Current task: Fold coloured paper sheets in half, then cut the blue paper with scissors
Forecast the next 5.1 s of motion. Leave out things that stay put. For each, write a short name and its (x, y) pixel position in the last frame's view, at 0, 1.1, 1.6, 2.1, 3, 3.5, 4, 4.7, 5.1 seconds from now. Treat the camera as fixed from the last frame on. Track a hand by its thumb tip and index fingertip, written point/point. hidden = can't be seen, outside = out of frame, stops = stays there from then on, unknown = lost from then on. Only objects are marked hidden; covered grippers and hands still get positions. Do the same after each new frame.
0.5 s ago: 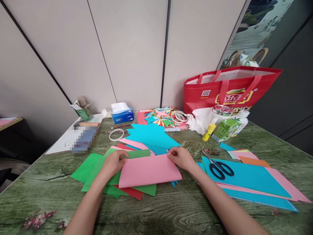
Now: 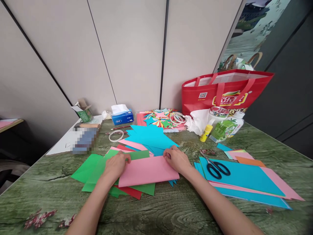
pink paper sheet: (148, 171) (148, 178) (149, 179) (150, 178) (145, 177) (151, 177) stops
left hand: (125, 162)/(128, 164) (147, 174)/(147, 163) (150, 176)/(145, 173) (148, 176)/(148, 165) (149, 193)/(150, 159) (149, 194)/(150, 159) (154, 191)/(150, 157) (127, 202)/(142, 167) (128, 217)/(138, 168)
right hand: (168, 156)/(165, 157) (150, 166)/(149, 166) (150, 166)/(149, 166) unknown

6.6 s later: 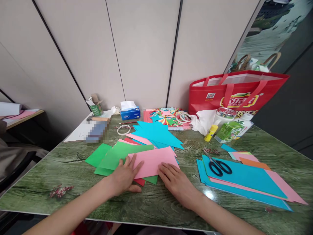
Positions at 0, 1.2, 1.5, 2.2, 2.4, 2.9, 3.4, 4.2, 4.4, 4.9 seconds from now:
pink paper sheet: (153, 162) (130, 156) (131, 155) (132, 151) stops
blue paper sheet: (158, 134) (158, 134) (158, 134) (153, 135) (148, 143) (152, 149) (154, 152) (157, 134) (156, 136) (157, 138)
left hand: (139, 191)/(143, 162) (100, 163)/(115, 147) unknown
right hand: (166, 179)/(157, 172) (169, 143)/(171, 137) (170, 146)/(172, 138) (169, 143)/(168, 143) (167, 154)/(163, 153) (170, 146)/(177, 132) (169, 148)/(168, 144) (173, 145)/(173, 150) (172, 146)/(173, 151) (171, 146)/(174, 144)

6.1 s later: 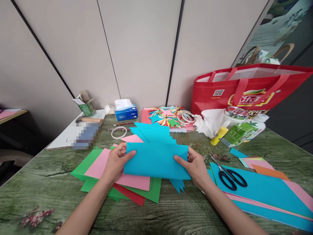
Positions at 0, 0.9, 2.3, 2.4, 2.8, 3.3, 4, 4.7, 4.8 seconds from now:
blue paper sheet: (156, 161) (156, 163) (157, 162) (157, 162) (157, 162) (157, 162) (157, 162) (154, 167) (154, 171)
left hand: (137, 152)/(134, 146) (136, 149)/(133, 144) (134, 149)/(132, 145) (134, 150)/(132, 145) (134, 149)/(131, 145) (133, 148)/(131, 145) (133, 149)/(131, 145) (133, 151)/(131, 148) (132, 156)/(131, 153)
right hand: (176, 156)/(176, 150) (176, 156)/(178, 148) (181, 151)/(180, 146) (182, 150)/(181, 145) (182, 151)/(182, 145) (182, 151)/(184, 145) (182, 151)/(183, 146) (179, 154)/(177, 153) (178, 157)/(177, 157)

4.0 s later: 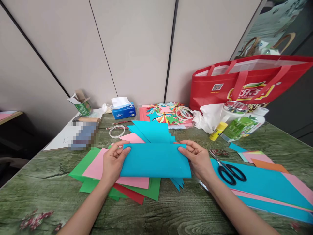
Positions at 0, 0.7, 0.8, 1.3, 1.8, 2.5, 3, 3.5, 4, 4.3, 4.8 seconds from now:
blue paper sheet: (155, 161) (152, 167) (152, 171) (150, 186) (152, 186) (153, 191) (153, 193) (151, 191) (153, 192) (155, 192) (152, 195)
left hand: (130, 148)/(129, 144) (130, 150)/(129, 147) (129, 155)/(128, 152) (128, 171)/(130, 169) (126, 173)/(132, 175) (147, 184)/(146, 173) (149, 194)/(144, 181) (150, 207)/(144, 180) (148, 212)/(147, 169) (141, 210)/(147, 169) (124, 216)/(140, 172)
right hand: (180, 149)/(181, 143) (177, 152)/(175, 150) (176, 155)/(175, 154) (176, 165)/(174, 167) (175, 166)/(169, 167) (167, 177)/(157, 174) (157, 192)/(154, 190) (159, 207)/(159, 212) (173, 205)/(167, 211) (184, 208)/(179, 213) (199, 210)/(192, 218)

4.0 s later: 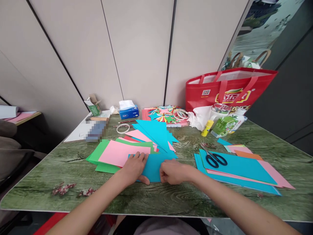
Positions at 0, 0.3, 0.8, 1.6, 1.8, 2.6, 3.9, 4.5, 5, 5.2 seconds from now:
blue paper sheet: (153, 168) (154, 167) (152, 168) (151, 161) (152, 153) (125, 139) stops
blue paper sheet: (156, 133) (156, 133) (156, 133) (156, 133) (156, 133) (156, 133) (156, 133) (142, 131) (141, 142) (138, 146)
left hand: (149, 186)/(148, 156) (144, 184)/(148, 156) (130, 187)/(142, 157) (126, 192)/(140, 155) (126, 169)/(131, 142) (148, 141)/(150, 137) (139, 134)/(144, 133) (139, 134)/(135, 139) (127, 130)/(137, 130) (123, 129)/(137, 127)
right hand: (168, 179)/(163, 185) (176, 181)/(173, 186) (187, 182)/(182, 189) (170, 168)/(178, 171) (174, 161)/(179, 166) (158, 145)/(158, 147) (171, 137)/(170, 137) (164, 141)/(164, 133) (164, 143)/(161, 143) (161, 146)/(160, 147)

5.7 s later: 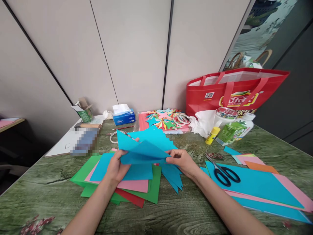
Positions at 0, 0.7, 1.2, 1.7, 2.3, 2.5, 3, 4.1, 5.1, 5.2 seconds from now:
blue paper sheet: (144, 149) (155, 164) (157, 165) (152, 151) (157, 154) (156, 155) (155, 158) stops
left hand: (129, 150)/(133, 139) (140, 159)/(140, 145) (141, 161)/(143, 150) (133, 151)/(139, 146) (132, 149)/(142, 146) (133, 153)/(140, 142) (140, 151)/(138, 149) (135, 148)/(132, 150) (134, 148)/(131, 153) (134, 148)/(130, 154)
right hand: (166, 160)/(173, 162) (174, 159)/(169, 151) (175, 161)/(166, 149) (182, 153)/(176, 142) (177, 148)/(175, 146) (175, 149)/(174, 145) (174, 149)/(172, 146) stops

